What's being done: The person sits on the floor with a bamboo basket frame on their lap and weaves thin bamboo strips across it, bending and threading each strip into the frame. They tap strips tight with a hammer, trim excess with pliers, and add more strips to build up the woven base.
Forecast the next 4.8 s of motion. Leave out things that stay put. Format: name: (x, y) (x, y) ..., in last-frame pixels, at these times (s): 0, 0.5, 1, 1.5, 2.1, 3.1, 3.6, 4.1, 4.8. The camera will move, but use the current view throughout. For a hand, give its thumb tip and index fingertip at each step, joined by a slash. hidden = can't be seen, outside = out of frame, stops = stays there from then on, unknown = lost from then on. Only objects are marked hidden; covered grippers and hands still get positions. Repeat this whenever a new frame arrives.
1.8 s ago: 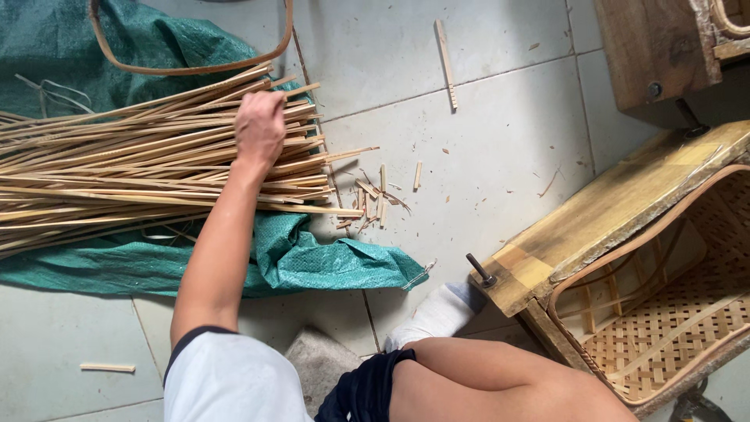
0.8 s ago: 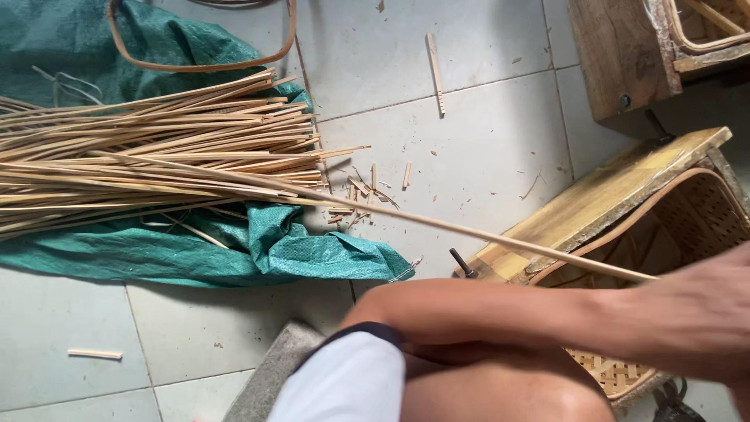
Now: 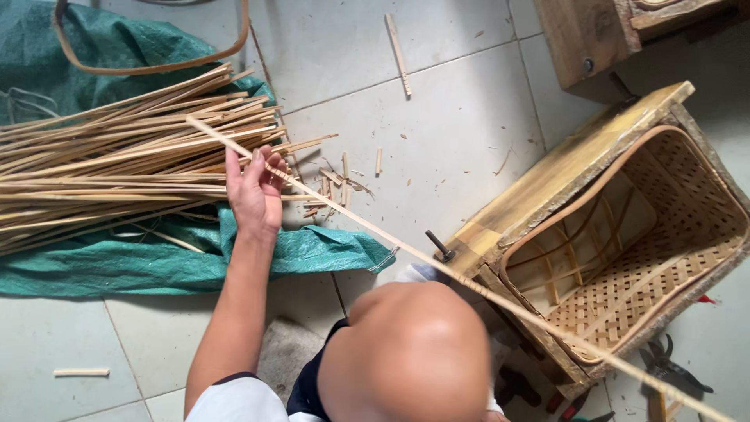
long bamboo rim strip: (551, 328) outside outside (533, 318) (507, 324) (480, 313) (477, 316) (498, 331) (486, 329)
left hand: (258, 157)/(237, 138) (489, 138)/(528, 104) (439, 226)/(450, 182) (593, 194)/(652, 149) (552, 215)/(581, 180) (526, 371)/(517, 353) (513, 373)/(506, 362) (701, 188)/(717, 175) (617, 184)/(628, 186)
right hand: outside/(711, 358) outside outside/(688, 394) (714, 311)/outside (628, 276)/(676, 266) (615, 279)/(660, 267) (613, 280)/(658, 268) (610, 290)/(656, 272) (604, 276)/(681, 287)

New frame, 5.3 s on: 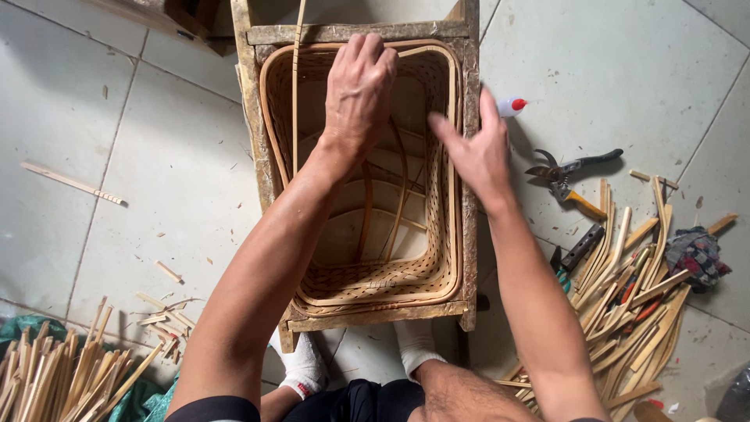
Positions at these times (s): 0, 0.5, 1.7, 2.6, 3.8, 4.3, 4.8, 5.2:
long bamboo rim strip: (377, 299) (373, 302) (353, 311) (346, 316) hidden hidden (385, 302) (387, 302)
short curved bamboo strip: hidden hidden (668, 257) (651, 239) (710, 317) (474, 197) (470, 179) (459, 179)
left hand: (378, 56)/(381, 55) (393, 57)/outside (357, 67)/(331, 53) (360, 65)/(330, 37) unknown
right hand: (433, 116)/(467, 82) (440, 94)/(467, 106) (618, 259)/(626, 248) (632, 240)/(655, 231) outside (491, 57)/(476, 35) (449, 70)/(448, 42) (430, 72)/(435, 48)

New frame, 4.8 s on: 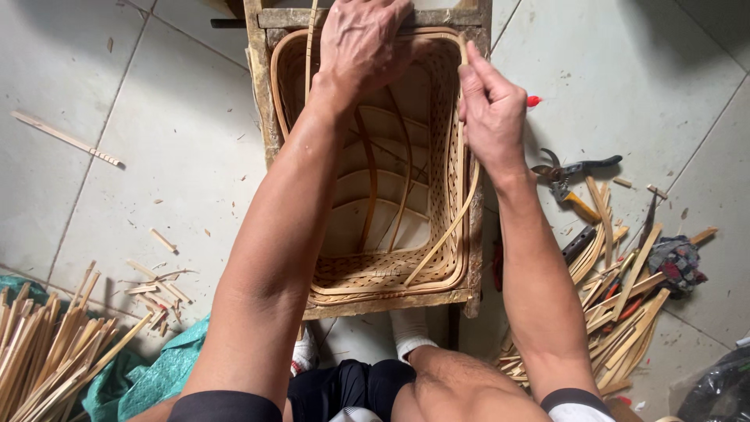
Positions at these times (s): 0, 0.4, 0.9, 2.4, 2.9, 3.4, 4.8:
long bamboo rim strip: (381, 292) (383, 292) (379, 292) (396, 277) (419, 255) (384, 279) (385, 278)
short curved bamboo strip: (475, 178) (464, 177) (439, 167) stops
left hand: (435, 37)/(405, 4) (433, 40)/(409, 4) (394, 51)/outside (289, 127)/(284, 68) (279, 131)/(275, 67) (284, 132)/(255, 78) (288, 72)/(259, 73)
right hand: (463, 70)/(464, 42) (445, 70)/(451, 47) (485, 217)/(480, 203) (317, 288)/(316, 280) (328, 277)/(328, 266) outside (309, 22)/(322, 18)

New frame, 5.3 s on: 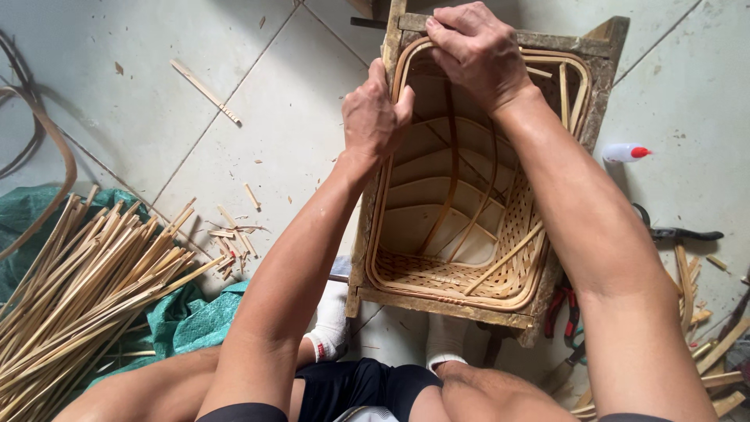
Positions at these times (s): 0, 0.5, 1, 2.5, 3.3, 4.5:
long bamboo rim strip: (445, 297) (473, 295) (466, 300) (449, 298) (449, 304) (428, 312)
left hand: (408, 86)/(385, 75) (414, 80)/(391, 60) (403, 90)/(377, 66) (392, 96)/(373, 67) (401, 91)/(362, 41) (454, 62)/(444, 70)
right hand: (432, 38)/(424, 20) (389, 286)/(389, 276) (386, 286)/(389, 281) (542, 67)/(551, 46) (548, 52)/(538, 72) outside

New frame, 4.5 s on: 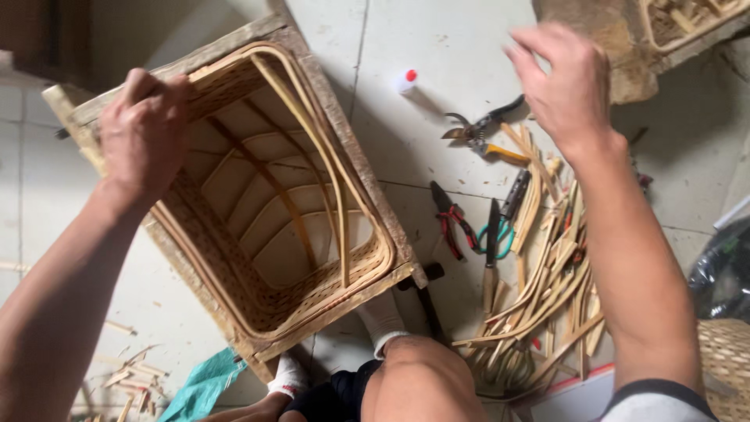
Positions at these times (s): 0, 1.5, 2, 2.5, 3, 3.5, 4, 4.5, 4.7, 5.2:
long bamboo rim strip: (328, 305) (327, 290) (328, 292) (330, 290) (327, 291) (337, 290) (339, 286) stops
short curved bamboo strip: (333, 170) (333, 170) (333, 170) (333, 170) (333, 170) (333, 170) (333, 170) (332, 158) (286, 165) (524, 189)
pruning shears with yellow and black handles: (478, 135) (299, 154) (262, 134) (242, 120) (238, 119) (467, 116) (414, 125) stops
left hand: (179, 89)/(182, 99) (197, 79)/(197, 75) (207, 83)/(205, 74) (211, 85)/(208, 65) (201, 88)/(203, 70) (196, 90)/(215, 56) (212, 83)/(221, 63) (225, 73)/(229, 48) (221, 68)/(227, 45) (219, 80)/(224, 56)
right hand: (515, 56)/(519, 41) (297, 186)/(298, 161) (266, 167)/(281, 165) (264, 153)/(268, 129) (268, 151)/(271, 146) (472, 143)/(499, 113) (406, 94)/(415, 72) (288, 79)/(275, 35) (248, 65)/(227, 10) (381, 125)/(384, 91)

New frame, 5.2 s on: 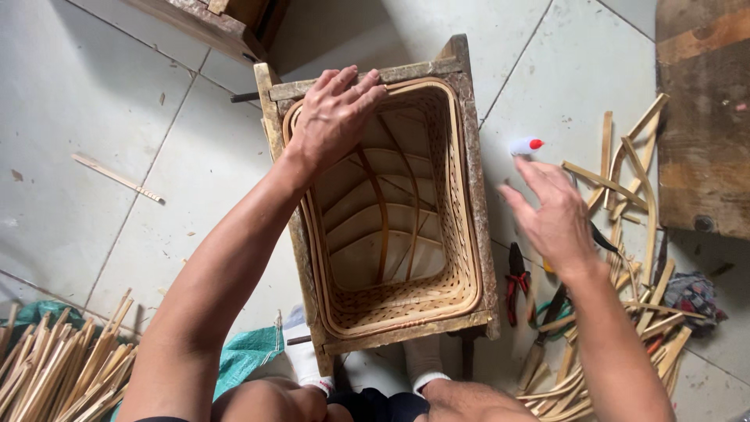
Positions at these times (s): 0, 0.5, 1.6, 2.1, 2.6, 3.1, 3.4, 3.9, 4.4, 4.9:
long bamboo rim strip: (404, 322) (403, 324) (407, 324) (408, 324) (407, 328) (409, 324) (409, 322) (409, 320) (434, 341) (423, 311)
left hand: (368, 103)/(381, 86) (365, 114)/(377, 95) (381, 133)/(382, 120) (383, 139)/(375, 130) (384, 134)/(376, 123) (386, 116)/(383, 117) (386, 114)/(389, 112) (387, 123)/(381, 117) (386, 111)/(375, 98) (381, 337)/(356, 322)
right hand: (499, 191)/(511, 162) (395, 89)/(379, 96) (401, 101)/(392, 116) (463, 96)/(417, 102) (453, 98)/(418, 90) (486, 306)/(482, 300) (497, 302)/(497, 300) (451, 131)/(465, 92) (542, 139)/(540, 124) (557, 83)/(557, 61)

